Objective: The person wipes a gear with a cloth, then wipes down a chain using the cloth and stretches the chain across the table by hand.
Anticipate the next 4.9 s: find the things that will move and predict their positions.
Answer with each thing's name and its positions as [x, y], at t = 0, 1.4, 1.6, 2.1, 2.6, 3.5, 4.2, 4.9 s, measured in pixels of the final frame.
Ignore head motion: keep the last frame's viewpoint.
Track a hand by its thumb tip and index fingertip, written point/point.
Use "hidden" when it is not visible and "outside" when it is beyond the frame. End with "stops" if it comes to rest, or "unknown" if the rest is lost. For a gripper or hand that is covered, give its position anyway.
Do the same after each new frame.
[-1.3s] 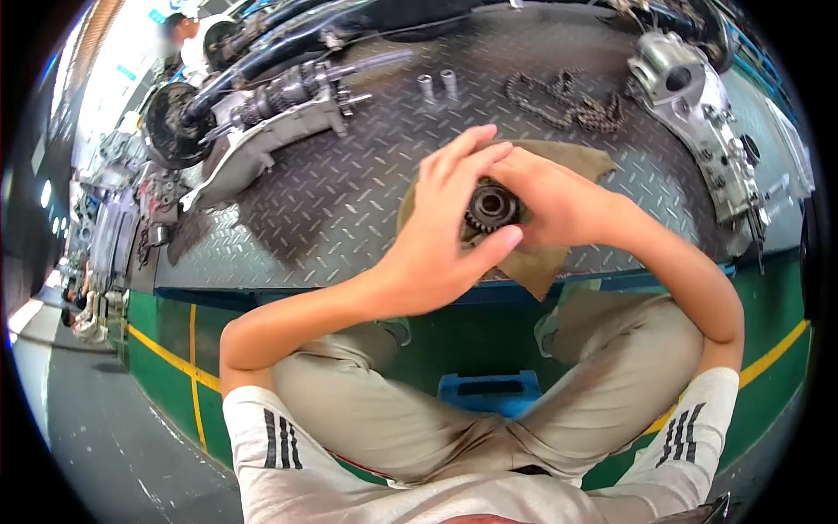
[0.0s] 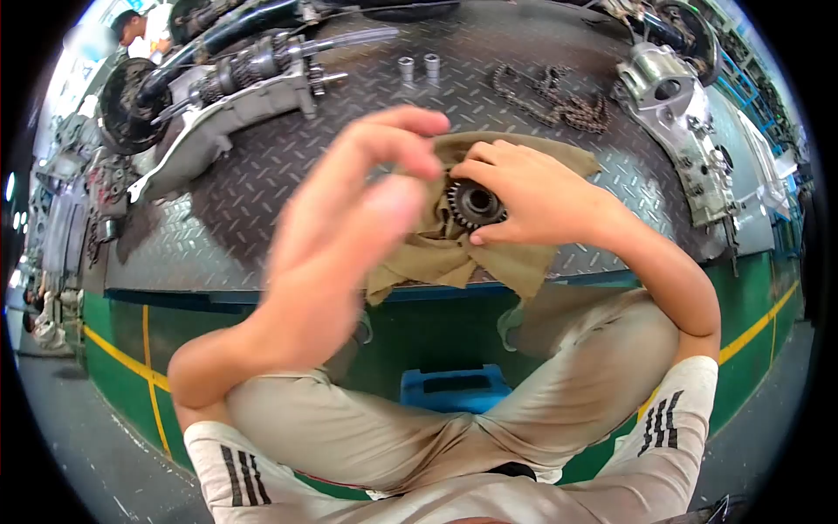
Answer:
dark metal gear: [477, 200] [488, 163] [479, 177] [461, 183] [483, 165] [500, 157] [483, 167] [472, 185]
olive cloth: [478, 236] [492, 228] [493, 227] [490, 231] [489, 219] [489, 219] [485, 216] [481, 225]
left hand: [429, 207]/[433, 169] [452, 215]/[440, 137] [453, 218]/[441, 145] [459, 236]/[448, 145] [460, 232]/[449, 153] stops
right hand: [479, 237]/[460, 174] [484, 192]/[474, 143] [479, 205]/[460, 149] [457, 204]/[439, 131] [482, 191]/[470, 130] [485, 164]/[485, 139] [478, 171]/[475, 140] [462, 195]/[461, 151]

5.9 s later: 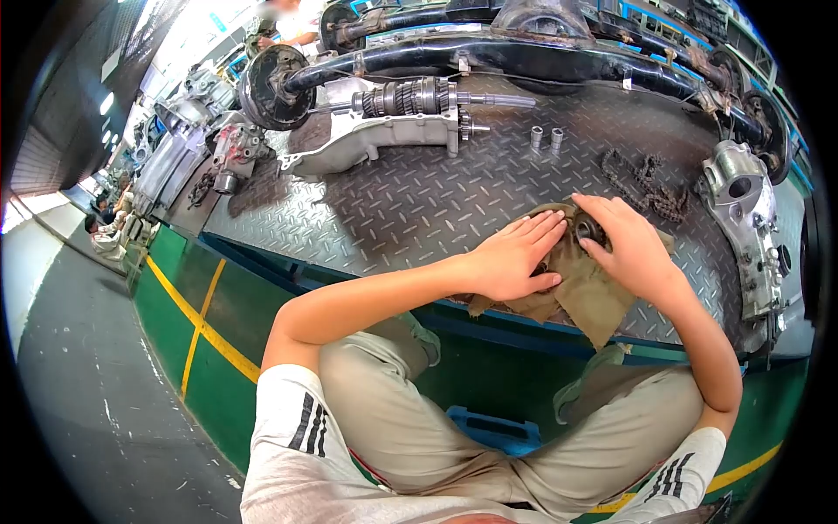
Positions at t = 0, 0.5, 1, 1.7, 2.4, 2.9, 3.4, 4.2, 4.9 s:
dark metal gear: [588, 231] [602, 244] [612, 245] [610, 252] [587, 239] [608, 240] [599, 240] [592, 229] [597, 231]
right hand: [591, 246]/[581, 199] [602, 241]/[607, 229] [593, 248]/[606, 243] [611, 254]/[607, 234] [600, 261]/[584, 220] [634, 234]/[631, 224] [605, 255]/[620, 233] [596, 246]/[607, 214] [594, 242]/[595, 209]

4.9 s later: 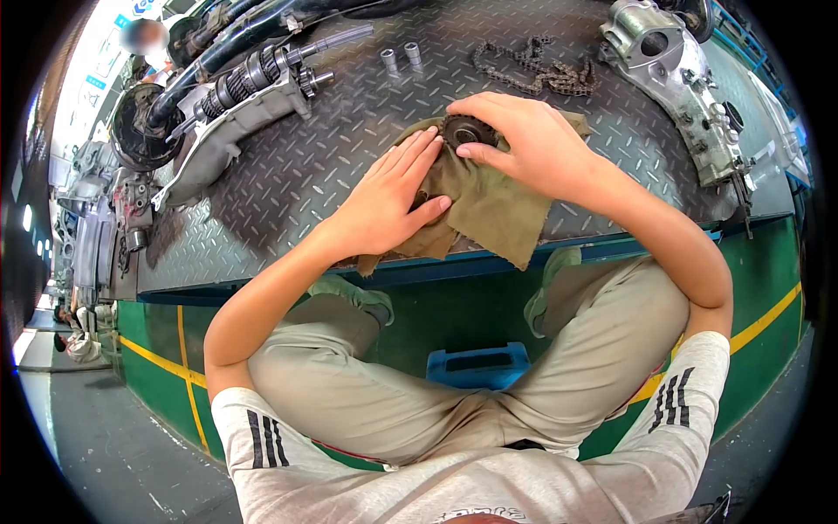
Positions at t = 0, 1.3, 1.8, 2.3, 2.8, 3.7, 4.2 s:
dark metal gear: [469, 134] [478, 141] [489, 137] [484, 142] [506, 123] [462, 148] [470, 143]
olive cloth: [467, 190] [441, 198] [442, 198] [439, 201] [446, 194] [442, 199] hidden
right hand: [471, 148]/[457, 110] [502, 128]/[481, 115] [501, 140]/[482, 126] [490, 151]/[469, 144] [520, 131]/[500, 113] [462, 161]/[444, 130] [466, 162]/[452, 123]

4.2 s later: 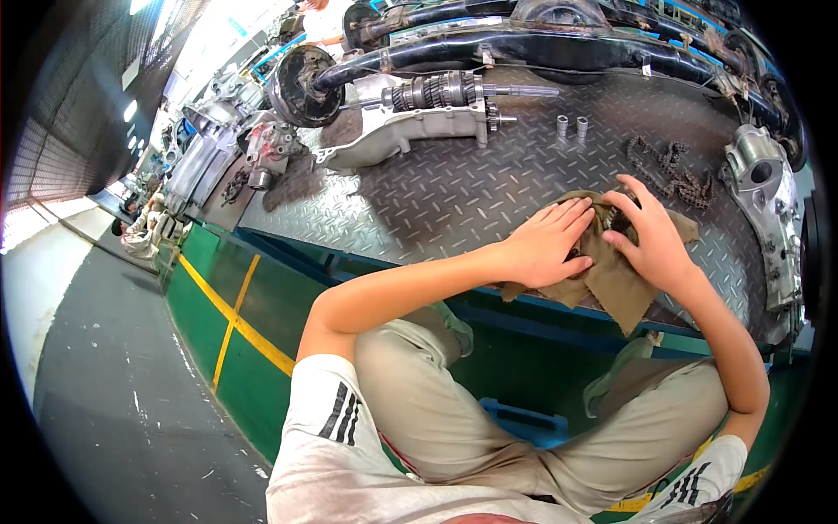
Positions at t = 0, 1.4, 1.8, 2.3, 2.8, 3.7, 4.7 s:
dark metal gear: [619, 223] [625, 213] [623, 223] [692, 204] hidden hidden [738, 239]
olive cloth: hidden [608, 263] [601, 262] [463, 199] [377, 206] stops
metal roller chain: [669, 172] [669, 172] [669, 172] [669, 172] [669, 172] [691, 173] [586, 98]
right hand: [611, 237]/[612, 202] [601, 224]/[612, 216] [612, 233]/[618, 213] [679, 206]/[696, 194] [712, 213]/[743, 213] [687, 195]/[695, 153] [719, 153]/[734, 157]

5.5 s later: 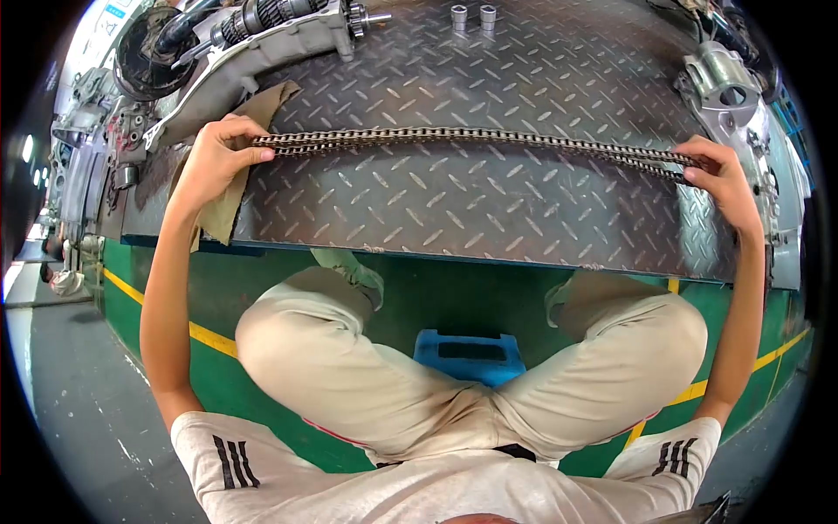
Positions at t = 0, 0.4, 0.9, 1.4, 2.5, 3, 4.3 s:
olive cloth: [238, 177] [238, 177] [238, 177] [218, 175] [358, 135] [610, 154] [459, 184]
metal roller chain: [474, 136] [461, 134] [464, 140] [464, 140] [328, 137] [458, 136] [346, 141]
left hand: [268, 156]/[264, 146] [255, 145]/[258, 126] [204, 171]/[219, 164] [199, 166]/[202, 151] [280, 157]/[287, 135] stops
right hand: [687, 176]/[679, 159] [675, 192]/[675, 167] [633, 195]/[628, 154] [645, 188]/[640, 136] [390, 155]/[370, 135] [627, 165]/[619, 153] [398, 154]/[392, 139]

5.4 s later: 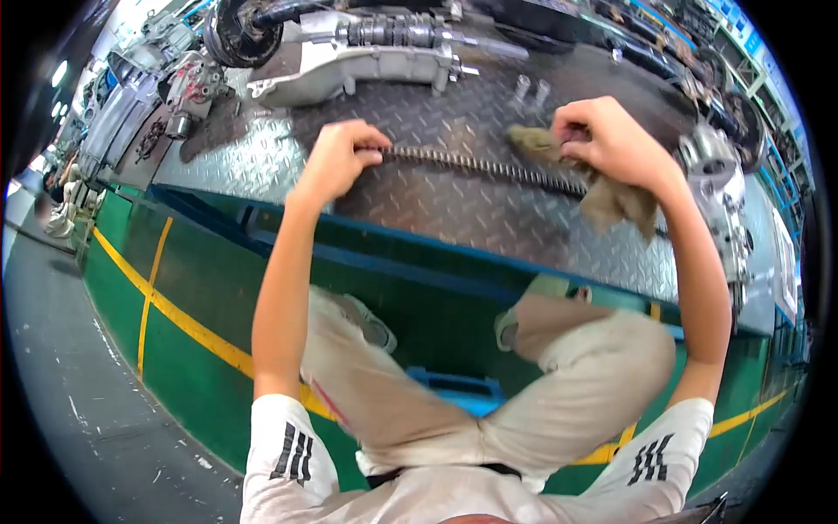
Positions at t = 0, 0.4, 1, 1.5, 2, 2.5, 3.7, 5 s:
olive cloth: [600, 186] [434, 149] [442, 144] [436, 146] [426, 151] [381, 149] [435, 168] [669, 169]
metal roller chain: [504, 170] [389, 157] [405, 160] [407, 158] [400, 158] hidden [392, 159] [511, 185]
left hand: [376, 159]/[383, 144] [375, 158]/[379, 142] [361, 160]/[364, 146] [360, 159]/[359, 146] [358, 159]/[354, 146] [355, 161]/[350, 152] [363, 158]/[361, 146] [361, 164]/[365, 149]
right hand: [570, 154]/[566, 141] [447, 155]/[440, 149] [463, 167]/[447, 155] [461, 171]/[438, 154] [462, 176]/[424, 152] [379, 177]/[370, 150] [427, 168]/[424, 153] [685, 156]/[683, 147]

